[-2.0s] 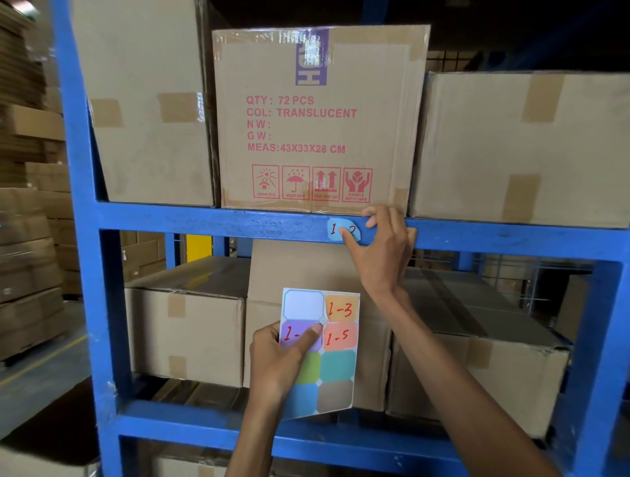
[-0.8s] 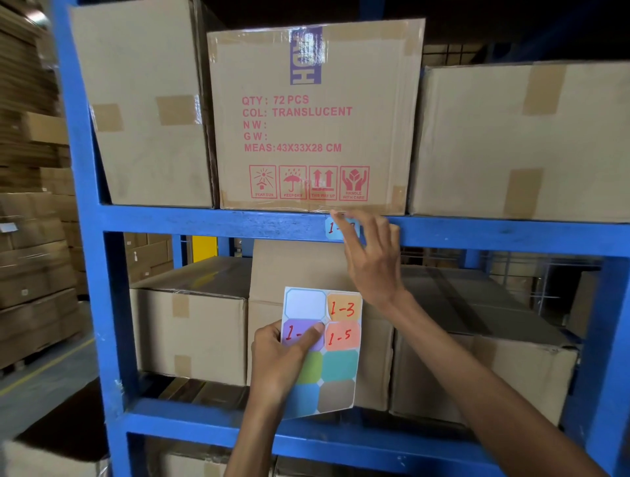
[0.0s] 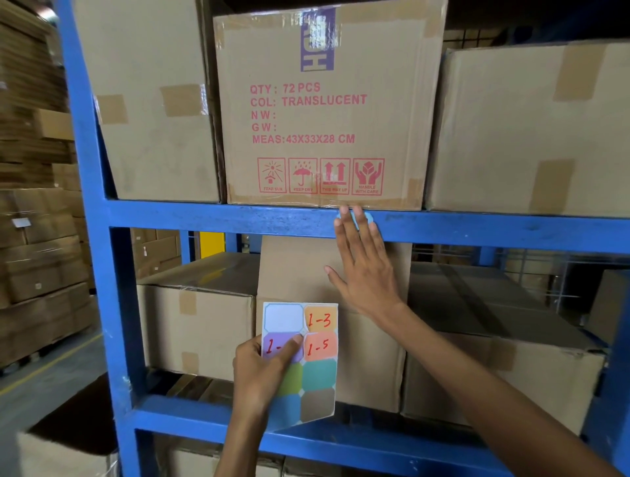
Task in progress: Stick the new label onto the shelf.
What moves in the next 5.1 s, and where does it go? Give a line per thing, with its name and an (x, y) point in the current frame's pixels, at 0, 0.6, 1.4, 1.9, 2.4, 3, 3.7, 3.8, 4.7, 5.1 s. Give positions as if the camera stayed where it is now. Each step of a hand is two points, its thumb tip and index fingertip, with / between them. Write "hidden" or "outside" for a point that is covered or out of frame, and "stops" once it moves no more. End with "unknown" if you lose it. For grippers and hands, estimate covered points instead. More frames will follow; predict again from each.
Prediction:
multicolored sticker sheet: (300, 363) (311, 362) (303, 356) (318, 345) (331, 346) (355, 355) (286, 417) (277, 430) (272, 455) (273, 449)
purple label marked 1-4: (281, 344) (288, 346) (284, 341) (307, 332) (323, 335) (324, 357) (364, 427) (364, 436) (340, 457) (338, 454)
orange label marked 1-3: (321, 318) (326, 316) (321, 310) (339, 295) (355, 296) (375, 312) (297, 367) (288, 378) (289, 408) (288, 403)
pink label marked 1-5: (321, 345) (329, 344) (324, 337) (344, 321) (361, 322) (382, 340) (305, 394) (297, 406) (293, 435) (293, 428)
left hand: (299, 338)/(296, 342) (306, 340)/(302, 348) (301, 334)/(300, 342) (302, 313)/(320, 328) (314, 315)/(337, 321) (326, 328)/(353, 334) (253, 388)/(266, 391) (245, 400)/(257, 405) (247, 422)/(259, 428) (247, 417)/(258, 421)
right hand: (329, 263)/(342, 217) (344, 267)/(362, 216) (351, 264)/(344, 215) (330, 338)/(331, 330) (334, 337)/(342, 346) (335, 368)/(340, 372) (361, 432)/(387, 411) (361, 444)/(373, 425) (340, 457)/(345, 454) (340, 454)/(346, 452)

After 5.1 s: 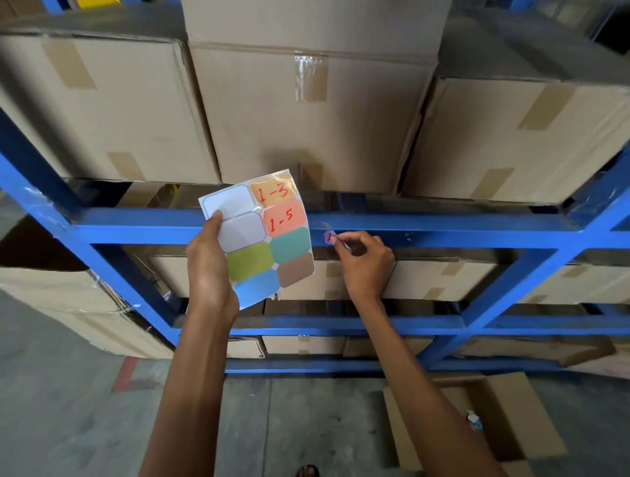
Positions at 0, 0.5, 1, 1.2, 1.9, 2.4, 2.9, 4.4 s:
multicolored sticker sheet: (263, 240) (265, 236) (265, 238) (265, 237) (271, 244) (259, 240) (267, 235) (287, 217)
orange label marked 1-3: (273, 191) (276, 188) (276, 189) (276, 188) (284, 195) (271, 190) (281, 185) (310, 165)
pink label marked 1-5: (283, 217) (287, 214) (287, 215) (287, 215) (294, 223) (282, 219) (291, 215) (315, 198)
left hand: (221, 211)/(237, 215) (226, 208)/(244, 214) (225, 210)/(242, 214) (222, 209)/(237, 212) (229, 214)/(247, 221) (215, 208)/(234, 216) (223, 201)/(241, 210) (247, 177)/(268, 184)
right hand: (336, 237)/(341, 235) (334, 238)/(341, 239) (338, 236)/(357, 243) (344, 236)/(363, 240) (349, 268)/(357, 250) (309, 287)/(339, 241) (309, 280)/(341, 234) (334, 283)/(340, 243)

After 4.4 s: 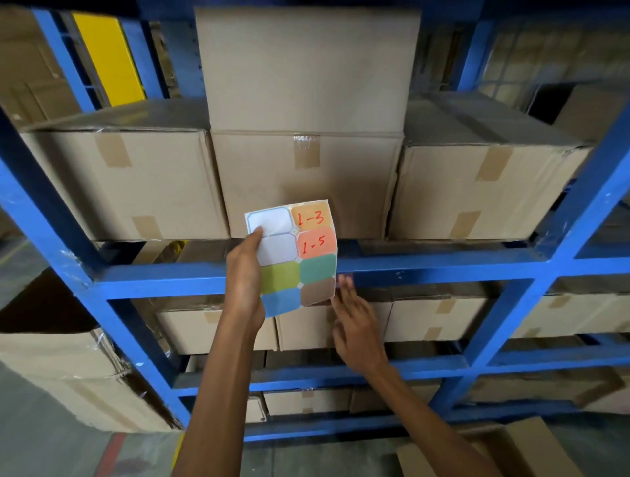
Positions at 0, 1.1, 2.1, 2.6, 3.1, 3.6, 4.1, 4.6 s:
multicolored sticker sheet: (293, 260) outside outside outside outside outside outside outside
orange label marked 1-3: (311, 216) outside outside outside outside outside outside outside
pink label marked 1-5: (316, 243) outside outside outside outside outside outside outside
left hand: (260, 229)/(276, 233) outside outside outside outside outside outside outside
right hand: (336, 321)/(339, 283) outside outside outside outside outside outside outside

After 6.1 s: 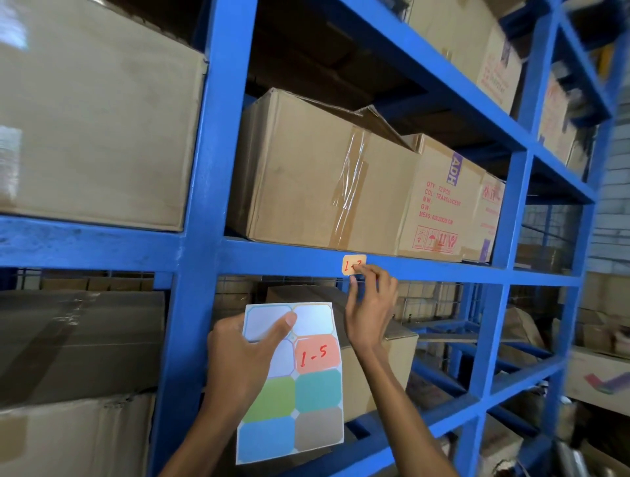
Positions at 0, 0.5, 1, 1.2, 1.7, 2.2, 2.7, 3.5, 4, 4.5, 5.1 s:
multicolored sticker sheet: (291, 380) (284, 378) (270, 384) (262, 382) (268, 381) (255, 381) (246, 400) (247, 421) (247, 431) (242, 441) outside
pink label marked 1-5: (317, 354) (309, 351) (295, 353) (289, 354) (294, 350) (282, 349) (280, 362) (281, 394) (277, 392) (276, 407) (348, 442)
left hand: (290, 315)/(282, 328) (280, 311)/(274, 318) (265, 315)/(260, 318) (260, 316)/(253, 321) (262, 313)/(256, 316) (245, 315)/(239, 320) (249, 350)/(248, 345) (246, 371)/(256, 359) (243, 371)/(250, 365) (239, 379)/(244, 374) (263, 441)/(262, 443)
right hand: (357, 278)/(361, 268) (328, 289)/(364, 256) (317, 299)/(358, 260) (319, 303)/(357, 260) (318, 307)/(357, 262) (329, 309)/(341, 274) (298, 359)/(298, 344) (302, 376)/(304, 371) (306, 382)/(306, 378) (304, 394)/(304, 400) (354, 444)/(367, 434)

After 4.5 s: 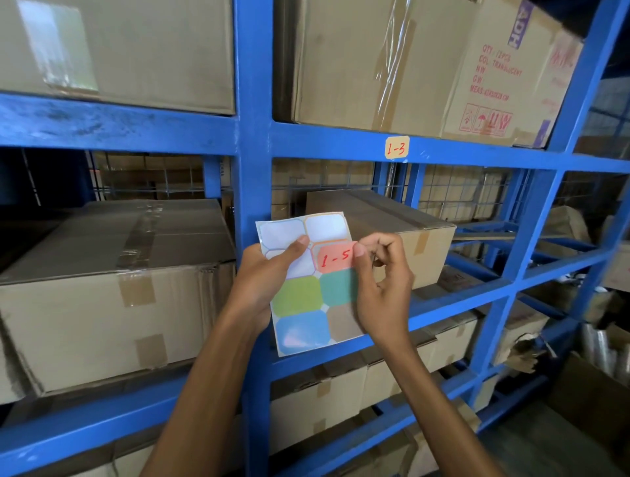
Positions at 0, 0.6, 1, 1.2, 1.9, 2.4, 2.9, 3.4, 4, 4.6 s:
multicolored sticker sheet: (312, 282) (338, 326) (325, 383) (331, 391) (350, 374) (348, 371) (350, 374) (354, 373) (340, 376) (336, 381)
pink label marked 1-5: (337, 257) (399, 284) (390, 324) (383, 339) (390, 337) (389, 334) stops
left hand: (305, 239)/(307, 237) (327, 287)/(326, 287) (316, 347)/(315, 349) (323, 360)/(322, 361) (343, 351)/(343, 353) (341, 348)/(338, 347) (342, 350)/(341, 352) (346, 349)/(344, 351) (331, 352)/(331, 355) (328, 357)/(326, 360)
right hand: (360, 245)/(361, 249) (403, 281)/(414, 274) (386, 325)/(393, 316) (378, 343)/(383, 335) (381, 340)/(390, 335) (380, 335)/(390, 332) (388, 332)/(403, 325) (393, 340)/(394, 330) (373, 357)/(395, 327) (373, 364)/(390, 329)

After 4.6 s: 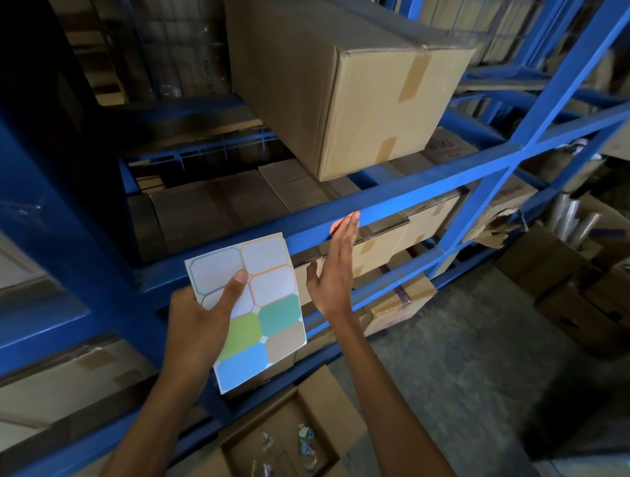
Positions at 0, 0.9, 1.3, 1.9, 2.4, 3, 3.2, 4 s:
multicolored sticker sheet: (251, 310) (248, 302) (250, 295) (217, 322) (231, 433) hidden hidden hidden
left hand: (238, 275)/(235, 280) (238, 266)/(233, 266) (238, 254)/(236, 260) (205, 272)/(202, 271) (220, 383)/(234, 378) unknown
right hand: (322, 266)/(350, 220) (305, 270)/(337, 232) (308, 270)/(347, 223) (317, 265)/(335, 229) (305, 420)/(301, 431) unknown

